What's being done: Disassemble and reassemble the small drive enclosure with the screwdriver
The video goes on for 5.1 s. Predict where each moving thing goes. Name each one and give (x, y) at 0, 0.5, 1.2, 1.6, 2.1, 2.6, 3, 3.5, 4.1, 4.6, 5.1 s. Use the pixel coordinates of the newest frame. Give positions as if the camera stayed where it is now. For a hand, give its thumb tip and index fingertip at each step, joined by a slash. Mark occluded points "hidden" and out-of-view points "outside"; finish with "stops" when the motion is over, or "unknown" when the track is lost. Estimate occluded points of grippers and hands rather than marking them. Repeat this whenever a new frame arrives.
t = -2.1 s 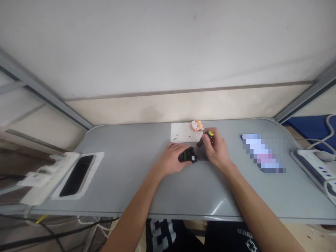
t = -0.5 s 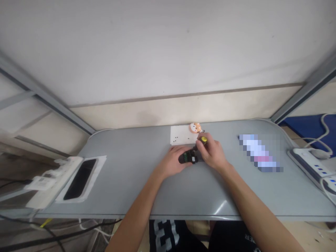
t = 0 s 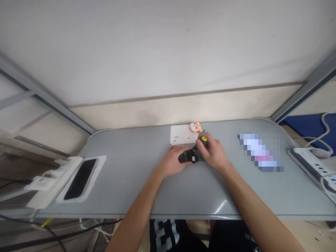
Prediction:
black and yellow screwdriver: (198, 145) (197, 145) (197, 138) (200, 137) (197, 140) (200, 138) (198, 139) (201, 138) (201, 139) stops
right hand: (197, 142)/(198, 141) (195, 142)/(197, 142) (203, 125)/(194, 132) (206, 123)/(196, 129) (202, 126)/(199, 132) (202, 128)/(201, 135) (199, 129)/(195, 135) (199, 129)/(203, 132) (205, 126)/(199, 137) (202, 128)/(196, 136) (204, 128)/(201, 136)

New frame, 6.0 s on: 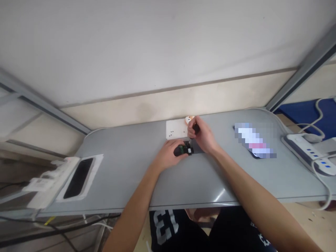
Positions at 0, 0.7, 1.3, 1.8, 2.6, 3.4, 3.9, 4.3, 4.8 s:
right hand: (198, 115)/(192, 128) (198, 116)/(188, 126) (192, 121)/(193, 127) (193, 120)/(196, 125) (197, 118)/(192, 127) (201, 113)/(192, 119) (199, 115)/(190, 124) (197, 116)/(190, 127) (200, 115)/(191, 125)

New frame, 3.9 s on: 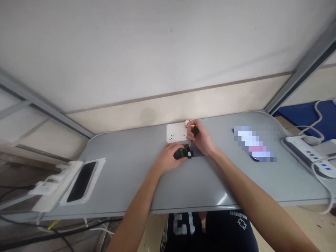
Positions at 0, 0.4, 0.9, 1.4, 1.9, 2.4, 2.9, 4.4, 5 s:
right hand: (197, 119)/(188, 128) (195, 120)/(188, 131) (198, 119)/(190, 129) (196, 120)/(188, 127) (195, 121)/(191, 126) (195, 121)/(190, 126) (194, 122)/(187, 129) stops

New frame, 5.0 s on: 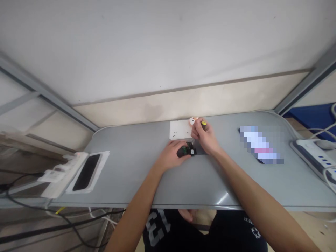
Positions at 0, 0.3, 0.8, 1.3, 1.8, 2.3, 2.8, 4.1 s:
black and yellow screwdriver: (200, 130) (201, 129) (203, 125) (202, 126) (199, 128) (194, 130) (194, 130) (189, 134)
left hand: (189, 156)/(189, 147) (189, 156)/(189, 148) (190, 155)/(190, 150) (176, 140)/(180, 143) (177, 142)/(177, 138) (176, 141)/(177, 141) (176, 140)/(177, 140) (173, 145)/(178, 147)
right hand: (198, 120)/(198, 128) (202, 118)/(199, 128) (214, 113)/(211, 120) (207, 119)/(210, 120) (205, 119)/(209, 120) (202, 121)/(204, 124) (203, 120)/(204, 123) (198, 122)/(195, 127)

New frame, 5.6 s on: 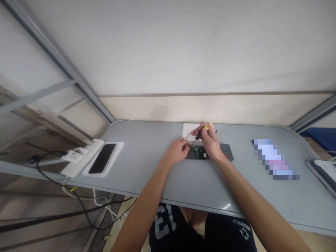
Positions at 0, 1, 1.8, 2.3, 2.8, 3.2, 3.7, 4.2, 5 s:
black and yellow screwdriver: (199, 136) (196, 136) (199, 133) (201, 133) (200, 134) (198, 134) (199, 135) (202, 136) (209, 129)
right hand: (204, 127)/(200, 130) (197, 124)/(196, 127) (207, 120)/(196, 125) (210, 119)/(201, 121) (208, 119)/(200, 123) (205, 122)/(198, 127) (201, 124)/(200, 128) (203, 123)/(207, 128) (219, 117)/(211, 119)

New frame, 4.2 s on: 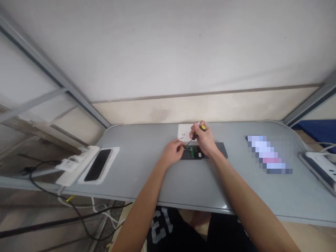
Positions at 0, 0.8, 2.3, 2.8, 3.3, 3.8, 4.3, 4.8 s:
black and yellow screwdriver: (195, 137) (201, 129) (226, 131) (201, 136) (200, 135) (206, 134) (208, 139) (208, 139)
drive enclosure base with green circuit board: (192, 152) (192, 152) (197, 161) (197, 152) (198, 152) (196, 149) stops
dark gray enclosure cover: (217, 150) (217, 150) (198, 154) (198, 147) (198, 147) (197, 144) stops
left hand: (181, 146)/(186, 147) (182, 147)/(186, 147) (194, 166)/(193, 147) (191, 153)/(192, 146) (191, 153)/(191, 146) (188, 147)/(187, 151) (190, 150)/(188, 140) (189, 148)/(188, 145)
right hand: (195, 123)/(200, 129) (209, 117)/(203, 119) (241, 120)/(226, 121) (205, 131)/(203, 136) (203, 132)/(201, 134) (215, 127)/(208, 132) (217, 127)/(210, 136) (216, 128)/(211, 136)

